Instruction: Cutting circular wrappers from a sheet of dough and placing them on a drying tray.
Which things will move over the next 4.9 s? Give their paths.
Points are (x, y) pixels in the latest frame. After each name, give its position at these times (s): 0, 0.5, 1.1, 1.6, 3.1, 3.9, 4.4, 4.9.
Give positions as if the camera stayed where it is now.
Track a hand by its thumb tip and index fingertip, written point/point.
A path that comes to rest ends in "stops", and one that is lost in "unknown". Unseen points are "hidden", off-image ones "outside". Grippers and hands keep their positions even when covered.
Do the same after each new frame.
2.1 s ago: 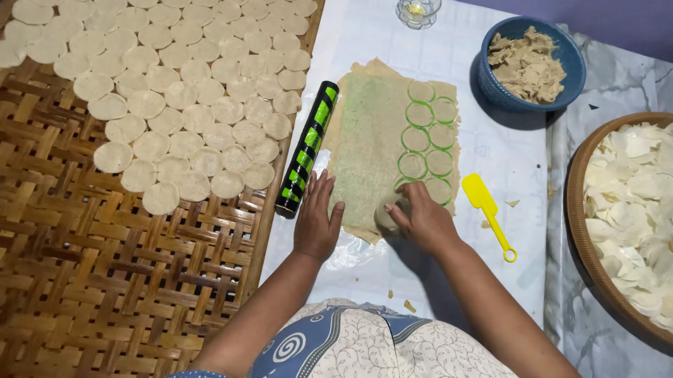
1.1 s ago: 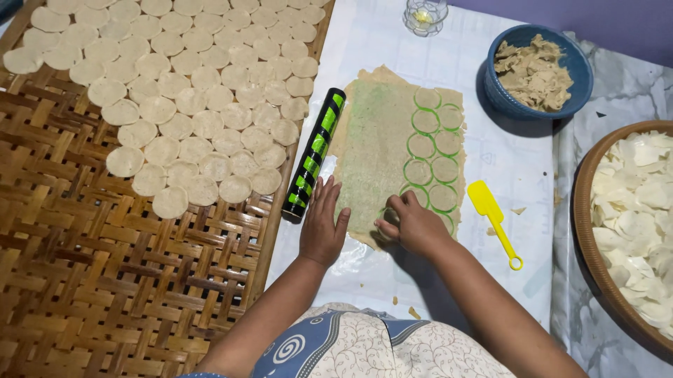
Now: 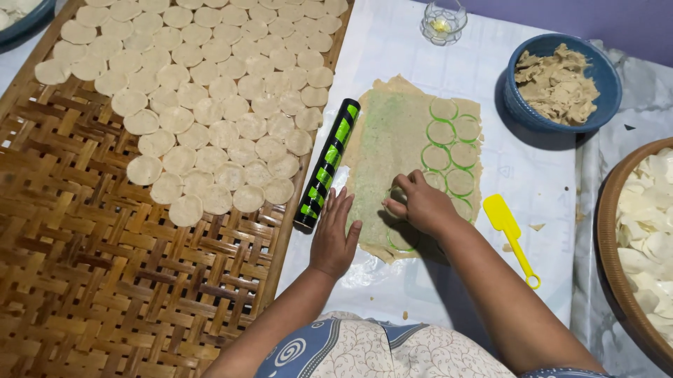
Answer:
small clear plastic cutter cup: (395, 204) (412, 165) (400, 172) (403, 169) (403, 136) (407, 111) (407, 108) (378, 92)
green and black striped rolling pin: (327, 165) (327, 165) (327, 165) (327, 165) (333, 140) stops
left hand: (361, 221)/(353, 195) (362, 220)/(354, 195) (362, 221)/(355, 195) (363, 217)/(356, 191) (341, 193)/(345, 165) stops
right hand: (386, 200)/(398, 191) (403, 159)/(415, 147) (390, 166)/(403, 160) (394, 165)/(405, 158) (393, 133)/(404, 127) (398, 106)/(409, 100) (397, 96)/(407, 91) (368, 88)/(379, 79)

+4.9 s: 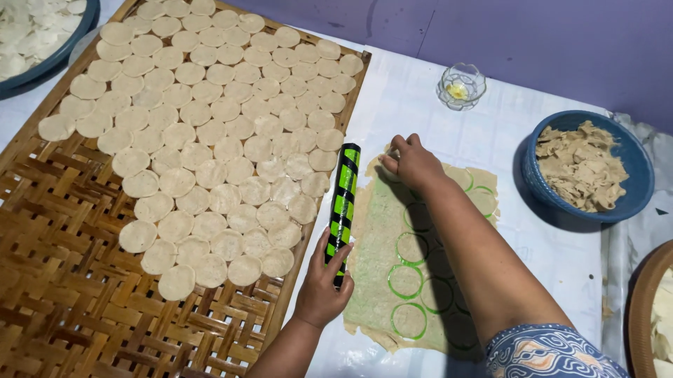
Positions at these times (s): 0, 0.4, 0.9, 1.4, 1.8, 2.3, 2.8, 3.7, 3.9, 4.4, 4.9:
small clear plastic cutter cup: (392, 163) (395, 168) (389, 189) (386, 197) (385, 225) (377, 228) (378, 233) (365, 267) (364, 270) (356, 317) (360, 319)
right hand: (382, 159)/(394, 148) (386, 163)/(395, 152) (377, 185)/(390, 180) (377, 191)/(388, 181) (380, 212)/(388, 200) (370, 222)/(382, 214) (374, 223)/(383, 211) (360, 254)/(371, 244) (361, 259)/(370, 244) (351, 307)/(362, 293) (355, 311)/(362, 294)

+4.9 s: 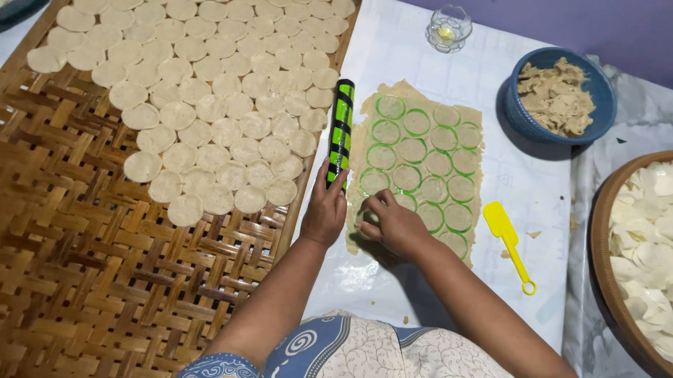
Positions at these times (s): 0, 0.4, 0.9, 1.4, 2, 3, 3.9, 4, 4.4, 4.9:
small clear plastic cutter cup: (369, 220) (535, 212) (558, 213) stops
green and black striped rolling pin: (341, 135) (344, 139) (346, 136) (347, 134) (344, 134) (343, 135) (345, 151) stops
beige dough trimmings: hidden hidden hidden (477, 179) (486, 200) (476, 233) (475, 272) (475, 273) (437, 289) (424, 276)
left hand: (340, 194)/(349, 169) (342, 193)/(352, 170) (341, 191)/(353, 167) (341, 191)/(352, 167) (339, 190)/(351, 167) (339, 189)/(350, 167) (340, 198)/(342, 177) (352, 225)/(356, 203) (374, 276)/(383, 255) (375, 278)/(382, 253)
right hand: (360, 225)/(366, 212) (526, 203)/(547, 196) (487, 192)/(492, 178) (479, 181)/(481, 177) (494, 194)/(494, 188) (475, 236)/(479, 221) (483, 271)/(487, 257) (466, 271)/(478, 259) (437, 284)/(435, 290) (420, 281)/(423, 275)

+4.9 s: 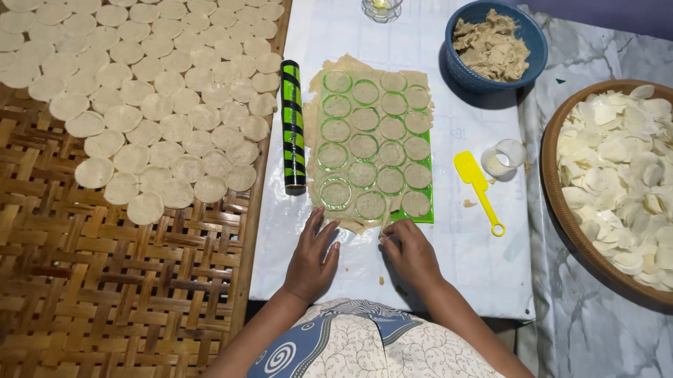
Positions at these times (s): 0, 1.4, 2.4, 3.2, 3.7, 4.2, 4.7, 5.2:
green and black striped rolling pin: (293, 127) (293, 127) (293, 127) (293, 127) (293, 127) (280, 121) (275, 116) (274, 112)
beige dough trimmings: (384, 235) (362, 232) (362, 243) (362, 243) (355, 252) (311, 208) (309, 159) (302, 129)
left hand: (337, 244)/(340, 219) (335, 243)/(336, 219) (339, 245)/(345, 233) (331, 245)/(332, 219) (305, 213)/(309, 194) (288, 200)/(292, 176) (282, 200)/(286, 172) (280, 199)/(284, 169)
right hand: (384, 243)/(386, 236) (364, 233)/(374, 228) (371, 190)/(374, 187) (379, 244)/(385, 240) (358, 258)/(357, 237) (318, 226)/(318, 224) (318, 182)/(312, 170) (306, 153)/(305, 135)

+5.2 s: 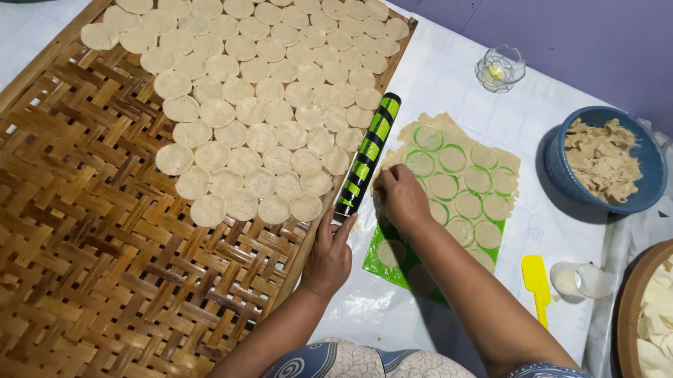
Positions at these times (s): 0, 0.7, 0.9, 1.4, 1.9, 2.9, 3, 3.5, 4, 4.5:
beige dough trimmings: (383, 175) (393, 150) stops
right hand: (377, 197)/(382, 180) (394, 224)/(398, 220) (386, 196)/(387, 196) (388, 184)/(391, 182) (422, 180)/(428, 185) (442, 191)/(448, 191) (458, 191)/(460, 193) (495, 196)/(488, 197) (446, 207)/(461, 209) (450, 204)/(455, 204)

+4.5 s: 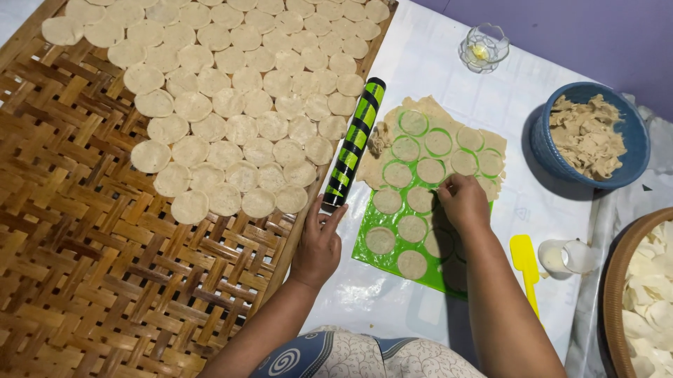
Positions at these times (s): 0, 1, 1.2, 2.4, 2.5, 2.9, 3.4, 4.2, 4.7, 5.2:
green and black striped rolling pin: (353, 145) (352, 144) (352, 146) (351, 135) stops
beige dough trimmings: (380, 140) (380, 140) (380, 140) (386, 113) (401, 81) (420, 91) (421, 86) (474, 98) (576, 92) (611, 185)
left hand: (330, 230)/(347, 205) (329, 230)/(343, 204) (330, 230)/(344, 205) (331, 227)/(334, 193) (332, 227)/(335, 193) (329, 227)/(334, 194) (327, 226)/(335, 192) (328, 223)/(337, 191) stops
right hand: (441, 192)/(445, 191) (432, 228)/(434, 220) (438, 210)/(436, 212) (394, 114)/(385, 102) (411, 74)/(407, 59) (422, 102)/(402, 90) (420, 78)/(424, 77) (489, 94)/(486, 87) (599, 107)/(604, 93) (641, 195)/(663, 172)

